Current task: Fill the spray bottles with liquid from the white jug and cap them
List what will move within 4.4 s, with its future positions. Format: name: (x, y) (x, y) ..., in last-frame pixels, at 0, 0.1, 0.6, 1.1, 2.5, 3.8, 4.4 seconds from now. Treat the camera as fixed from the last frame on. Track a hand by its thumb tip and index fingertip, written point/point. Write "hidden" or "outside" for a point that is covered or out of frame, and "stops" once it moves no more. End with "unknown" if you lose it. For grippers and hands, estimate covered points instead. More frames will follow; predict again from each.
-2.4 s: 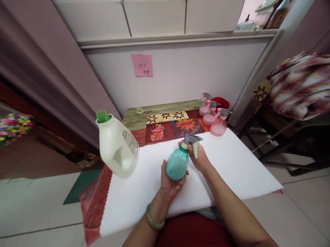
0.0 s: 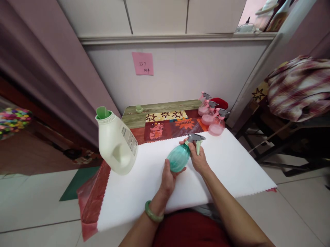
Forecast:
teal spray bottle body: (178, 158) (178, 158) (178, 158) (179, 158) (179, 126) (183, 143) (228, 130)
grey and pale green trigger spray head: (195, 139) (195, 139) (196, 139) (196, 140) (202, 98) (193, 119) (238, 117)
left hand: (166, 158)/(175, 155) (167, 158)/(175, 155) (167, 158)/(177, 157) (169, 158)/(174, 155) (183, 141)/(167, 126) (175, 136)/(188, 149) (175, 158)/(173, 162)
right hand: (189, 143)/(185, 140) (189, 143)/(185, 140) (190, 143)/(185, 140) (190, 143)/(185, 139) (190, 107)/(184, 113) (182, 151)/(183, 134) (223, 133)/(234, 129)

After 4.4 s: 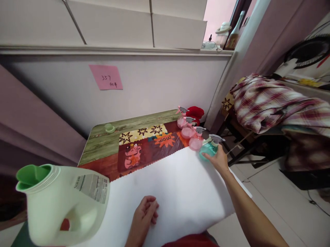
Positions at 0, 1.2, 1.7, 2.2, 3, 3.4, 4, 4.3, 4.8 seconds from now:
grey and pale green trigger spray head: (216, 139) (214, 146) stops
left hand: (157, 200)/(157, 202) (129, 224)/(124, 224) (69, 240)/outside outside/(53, 245) (74, 237)/(71, 224) (73, 230)/(71, 217) (99, 239)/(97, 225) (134, 223)/(127, 203) (134, 200)/(125, 186)

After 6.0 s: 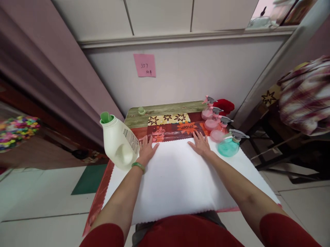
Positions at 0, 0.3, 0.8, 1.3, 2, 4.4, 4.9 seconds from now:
left hand: (158, 143)/(151, 136) (156, 132)/(148, 129) (155, 131)/(145, 128) (161, 142)/(155, 134) (147, 194)/(140, 178) unknown
right hand: (189, 141)/(194, 132) (186, 130)/(192, 124) (182, 128)/(191, 122) (187, 141)/(190, 130) (222, 184)/(227, 168) (165, 157)/(162, 142) (168, 147)/(162, 136)

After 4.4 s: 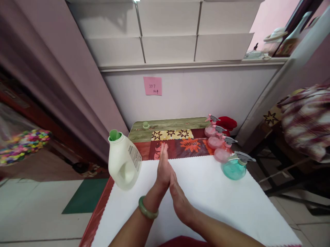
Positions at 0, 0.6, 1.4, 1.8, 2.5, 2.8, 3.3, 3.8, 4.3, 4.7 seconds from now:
white jug with green spout: (124, 161) (124, 161) (124, 161) (124, 161) (124, 161) (124, 161) (124, 161) (127, 159) (157, 141) (162, 149)
right hand: (172, 180)/(168, 162) (175, 169)/(169, 156) unknown

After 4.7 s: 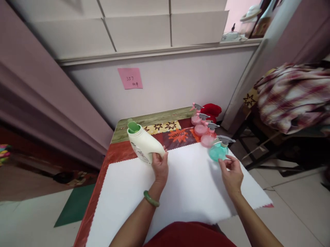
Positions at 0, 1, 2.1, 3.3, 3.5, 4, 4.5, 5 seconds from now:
teal spray bottle body: (218, 152) (216, 156) (186, 191) (149, 201) (148, 195) (153, 185) (162, 175) (173, 151)
grey and pale green trigger spray head: (225, 141) (228, 143) (201, 174) (121, 171) (121, 166) (125, 161) (101, 154) (94, 168)
white jug with green spout: (145, 145) (151, 152) stops
left hand: (168, 152)/(163, 149) (180, 180)/(171, 167) (175, 171)/(201, 187) (130, 181)/(145, 170) (137, 173)/(139, 165) (134, 169)/(142, 156) (112, 155)/(119, 147) (94, 171)/(98, 163)
right hand: (219, 160)/(227, 156) (208, 158)/(224, 149) (184, 185)/(181, 173) (166, 190)/(145, 190) (158, 203)/(150, 178) (153, 200)/(160, 167) (157, 192)/(166, 162) (167, 163)/(178, 140)

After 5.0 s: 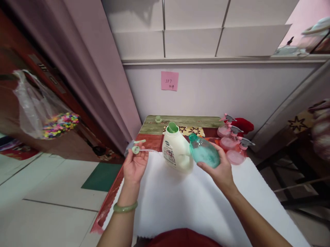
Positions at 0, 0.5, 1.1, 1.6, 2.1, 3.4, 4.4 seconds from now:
teal spray bottle body: (204, 152) (196, 134) (193, 131) (193, 129) (193, 128) (196, 123) (190, 120)
grey and pale green trigger spray head: (134, 147) (147, 165) stops
left hand: (131, 150)/(135, 144) (147, 166)/(149, 163) stops
right hand: (197, 162)/(210, 144) (191, 144)/(202, 125) (192, 140)/(197, 122) (193, 139)/(196, 120) (194, 137)/(196, 119) (200, 132)/(197, 113) (196, 129)/(188, 110)

